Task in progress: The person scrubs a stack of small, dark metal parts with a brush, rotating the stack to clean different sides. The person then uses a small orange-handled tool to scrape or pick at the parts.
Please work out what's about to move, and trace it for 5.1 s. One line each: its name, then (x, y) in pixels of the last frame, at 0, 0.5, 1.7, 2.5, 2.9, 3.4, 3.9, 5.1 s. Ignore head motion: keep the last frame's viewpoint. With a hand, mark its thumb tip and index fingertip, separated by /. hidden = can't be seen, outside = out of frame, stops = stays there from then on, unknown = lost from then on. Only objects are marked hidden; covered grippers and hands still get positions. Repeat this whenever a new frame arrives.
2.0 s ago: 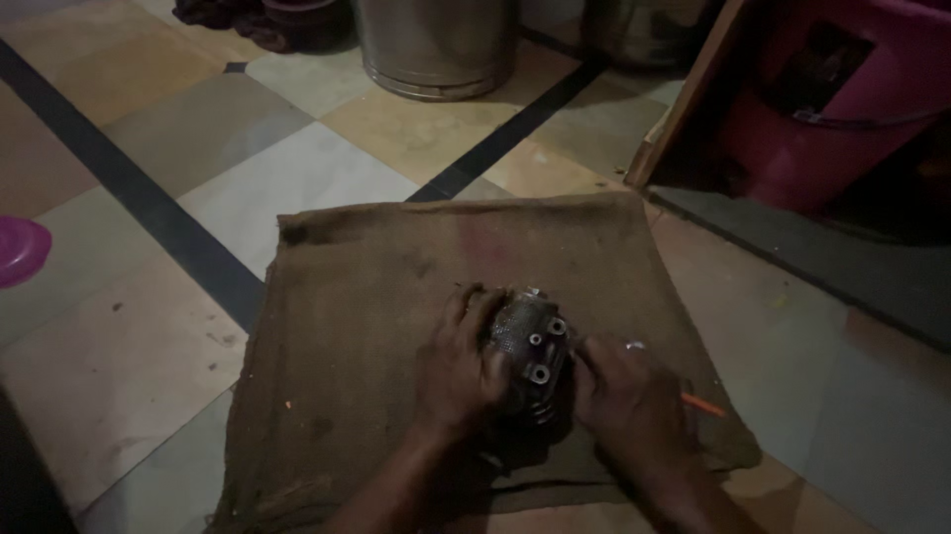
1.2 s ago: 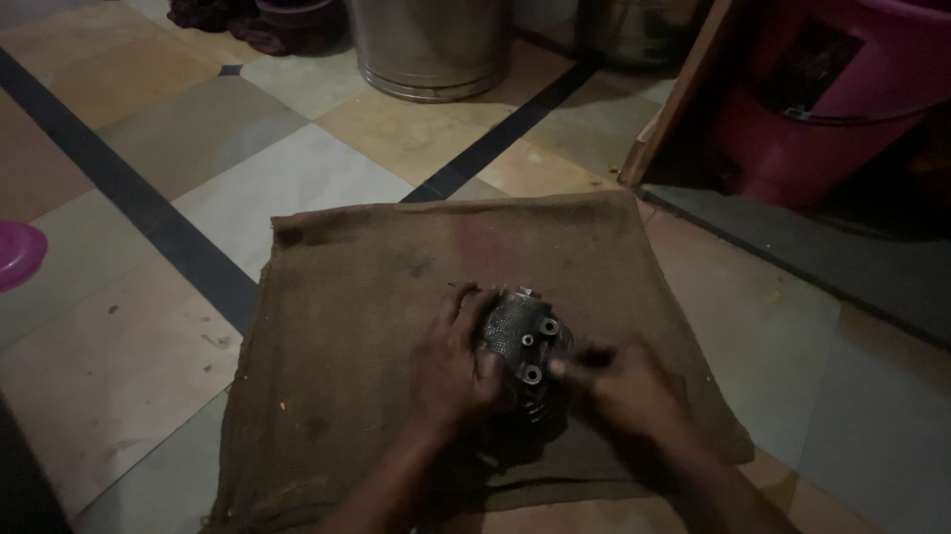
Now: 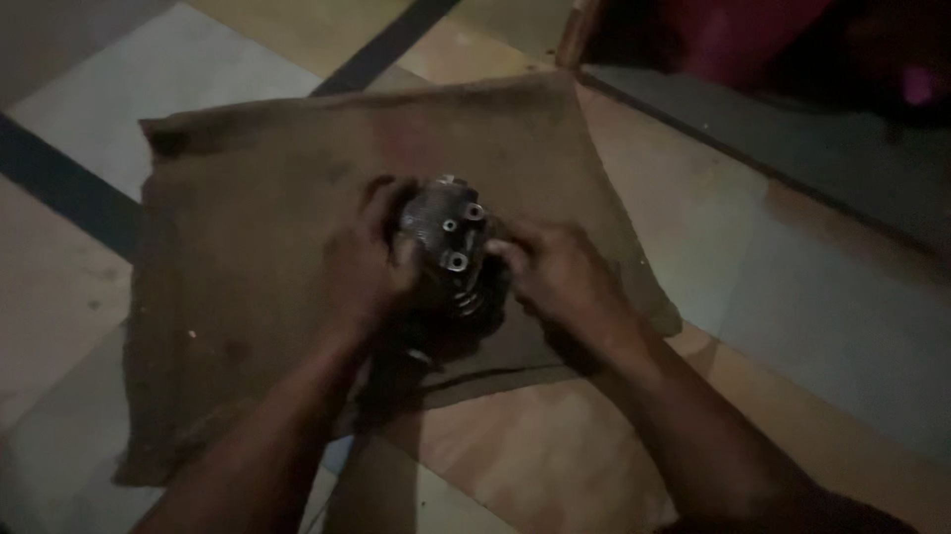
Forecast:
dark metal engine part: (444, 245) (454, 254) (477, 256) (502, 281) (476, 275) stops
orange-handled knife: hidden (616, 298) (575, 357) (634, 306) (674, 271) (668, 295) (667, 296) (668, 326)
left hand: (405, 246)/(407, 189) (418, 252)/(412, 193) (428, 189)/(421, 186) (465, 323)/(431, 237) (472, 316)/(444, 209) stops
right hand: (505, 253)/(505, 244) (509, 253)/(508, 241) (540, 277)/(543, 250) (567, 251)/(559, 232) (538, 276)/(531, 249) (531, 286)/(539, 271) (538, 292)/(535, 269) (540, 283)/(551, 274)

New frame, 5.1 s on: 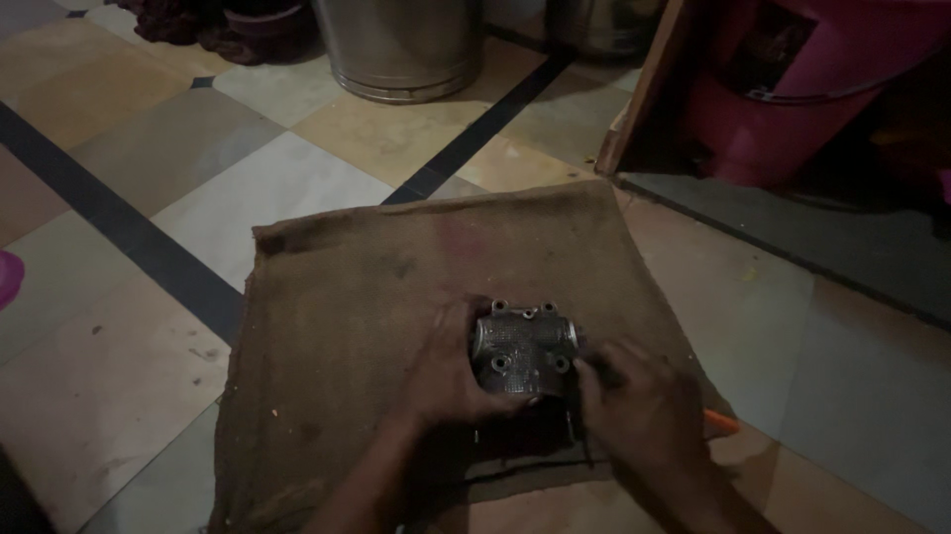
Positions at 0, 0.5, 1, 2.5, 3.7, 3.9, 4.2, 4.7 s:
orange-handled knife: (706, 418) (689, 420) (686, 420) (449, 494) (690, 387) (698, 388) (703, 393) (687, 368)
right hand: (581, 370)/(591, 362) (572, 374)/(587, 372) (573, 370)/(585, 363) (502, 404)/(478, 402) (582, 369)/(575, 354) (576, 374)/(571, 354) (574, 378)/(571, 356) (580, 364)/(578, 352)

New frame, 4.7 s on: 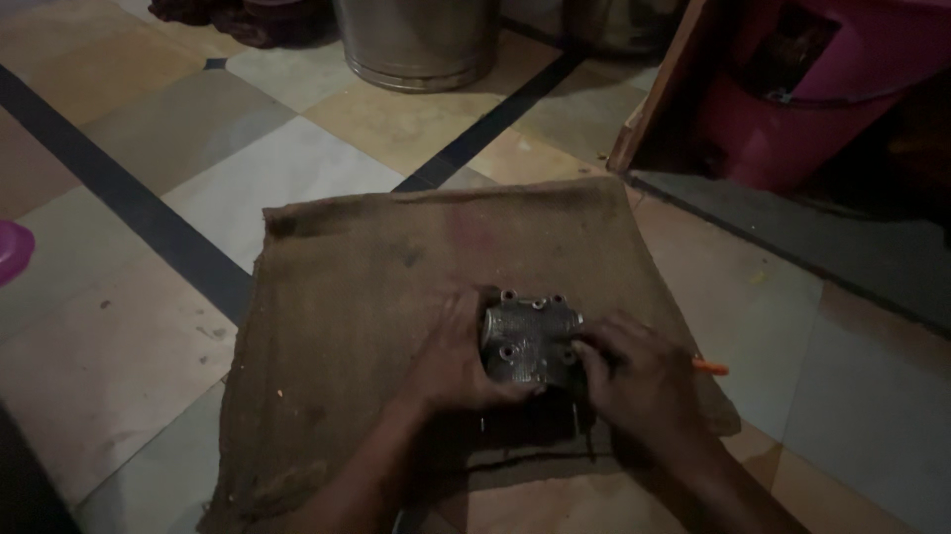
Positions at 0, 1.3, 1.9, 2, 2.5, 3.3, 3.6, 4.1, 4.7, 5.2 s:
orange-handled knife: (695, 363) (698, 382) (691, 375) (677, 379) (684, 381) (660, 292) (636, 308) (635, 306) (622, 305) (623, 317)
right hand: (587, 357)/(585, 345) (585, 359)/(589, 344) (567, 352)/(574, 336) (558, 362)/(565, 348) (555, 369)/(552, 348) (588, 359)/(578, 329) (556, 337)/(551, 328) (563, 338)/(560, 333) (557, 338)/(552, 334) (544, 349)/(535, 352)

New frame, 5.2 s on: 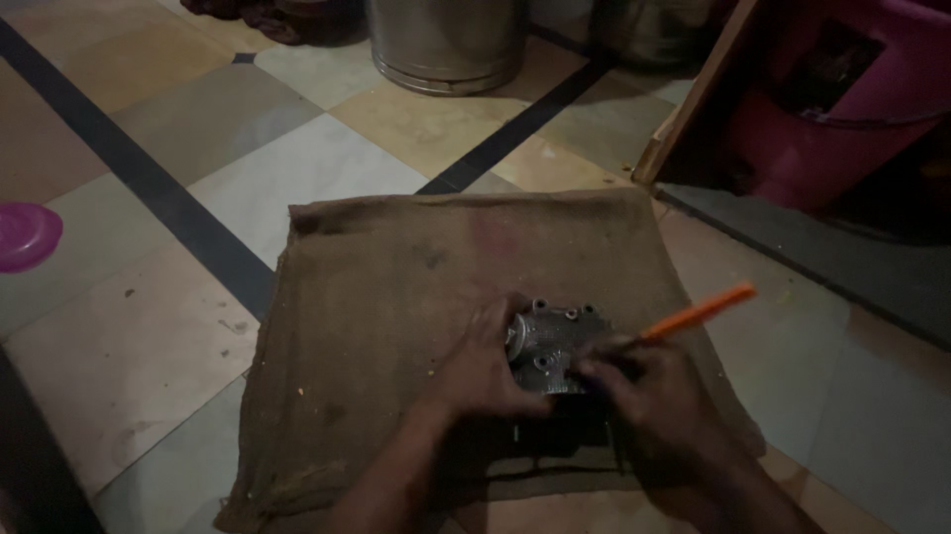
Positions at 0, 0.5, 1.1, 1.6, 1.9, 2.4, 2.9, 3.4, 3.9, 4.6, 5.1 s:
right hand: (576, 358)/(566, 359) (593, 349)/(582, 351) (593, 344)/(591, 337) (579, 358)/(569, 358) (577, 361)/(570, 365) (599, 360)/(593, 362) (595, 378)/(590, 374) (605, 365)/(595, 362) (595, 355)/(586, 357) (585, 366)/(579, 365) (590, 364)/(584, 362)

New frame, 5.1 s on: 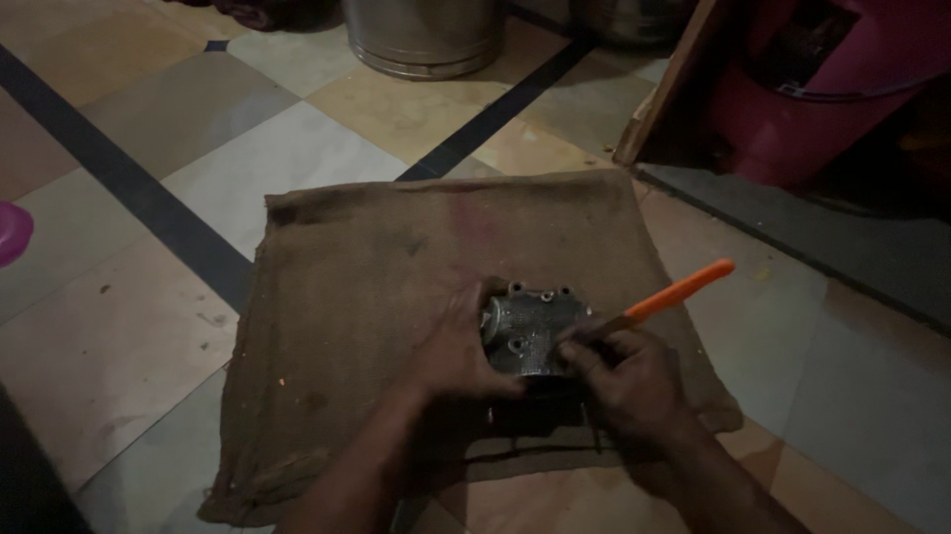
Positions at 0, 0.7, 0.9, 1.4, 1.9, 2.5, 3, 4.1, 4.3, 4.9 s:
orange-handled knife: (640, 310) (623, 302) (627, 304) (636, 300) (656, 308) (669, 360) (656, 321) (664, 327) (665, 328) (663, 360)
right hand: (564, 347)/(559, 346) (551, 348)/(546, 346) (569, 349)/(563, 351) (571, 336)/(567, 333) (574, 333)/(573, 333) (574, 360)/(581, 368) (577, 350)/(584, 360) (574, 334)/(570, 329) (577, 350)/(586, 353) (571, 349)/(573, 347)

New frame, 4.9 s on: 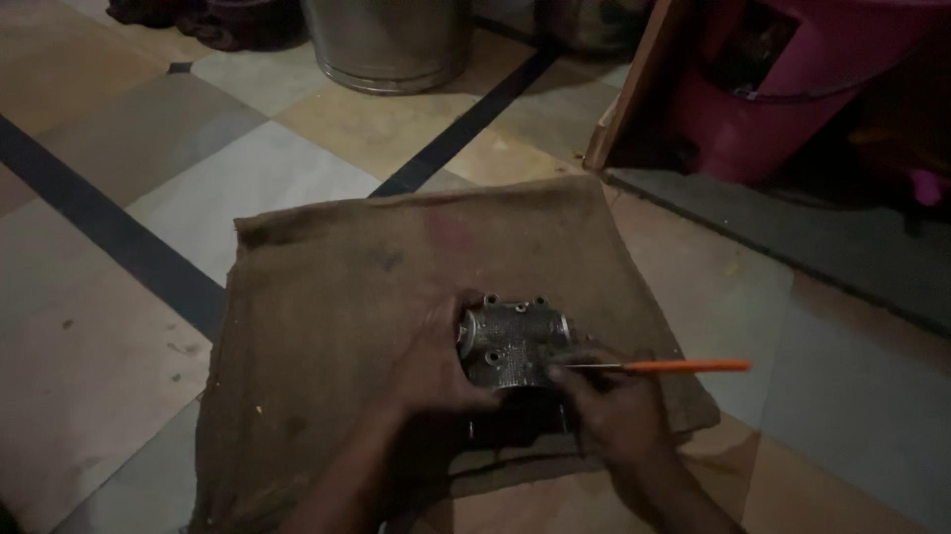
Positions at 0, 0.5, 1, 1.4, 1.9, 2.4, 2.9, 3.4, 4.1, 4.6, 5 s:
orange-handled knife: (639, 366) (633, 331) (649, 356) (649, 348) (641, 326) (651, 346) (652, 357) (647, 346) (635, 314) (647, 366) (625, 346)
right hand: (549, 360)/(552, 357) (552, 360)/(549, 355) (555, 360)/(558, 354) (562, 365)/(565, 371) (558, 351)/(560, 349) (570, 358)/(581, 353) (569, 362)/(582, 360) (564, 360)/(576, 364) (558, 345)/(568, 356) (555, 355)/(555, 351) (534, 360)/(535, 357)

